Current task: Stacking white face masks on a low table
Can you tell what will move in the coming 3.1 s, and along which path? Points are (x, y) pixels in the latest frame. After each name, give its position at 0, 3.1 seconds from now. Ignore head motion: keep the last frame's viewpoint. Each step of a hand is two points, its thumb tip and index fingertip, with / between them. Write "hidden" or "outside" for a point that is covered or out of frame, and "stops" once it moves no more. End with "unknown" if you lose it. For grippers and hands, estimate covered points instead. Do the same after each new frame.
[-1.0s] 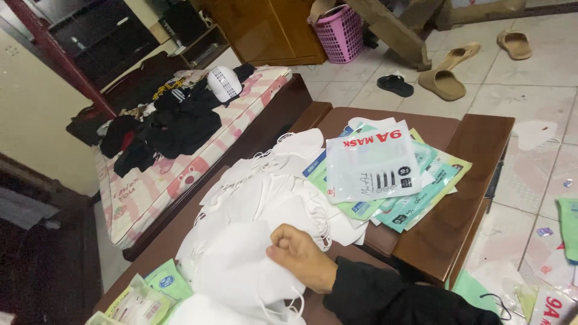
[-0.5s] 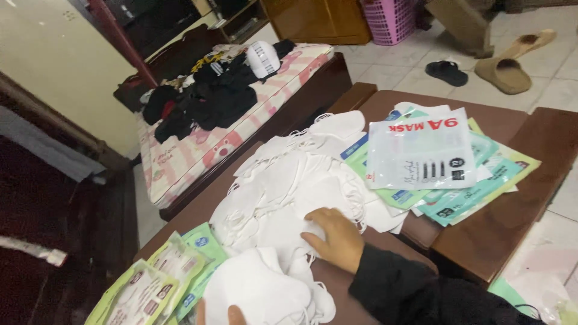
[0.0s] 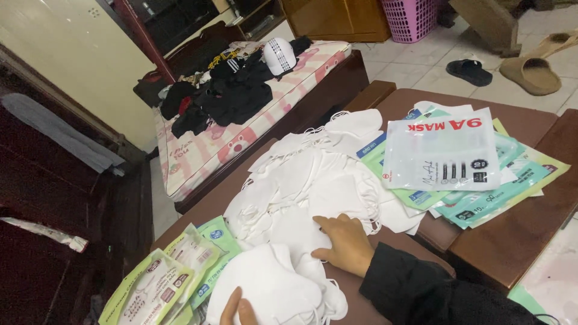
left hand: (243, 301)/(240, 291) (262, 272)/(260, 266)
right hand: (314, 252)/(314, 220) (355, 195)/(352, 192)

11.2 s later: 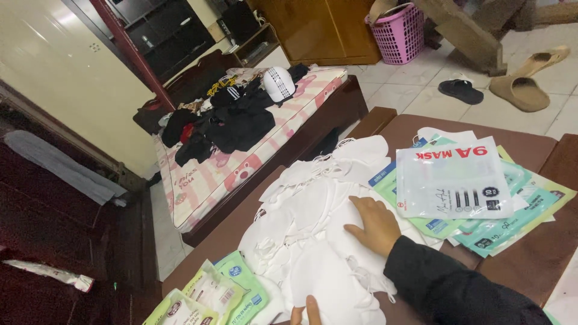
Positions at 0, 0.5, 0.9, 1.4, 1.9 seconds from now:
white face mask: (354, 237) (353, 242) (360, 227) (330, 275) (338, 275)
right hand: (346, 226)/(351, 198) (354, 214)/(354, 215) (367, 189)/(369, 189) (338, 232)/(339, 233) (347, 228)/(348, 229)

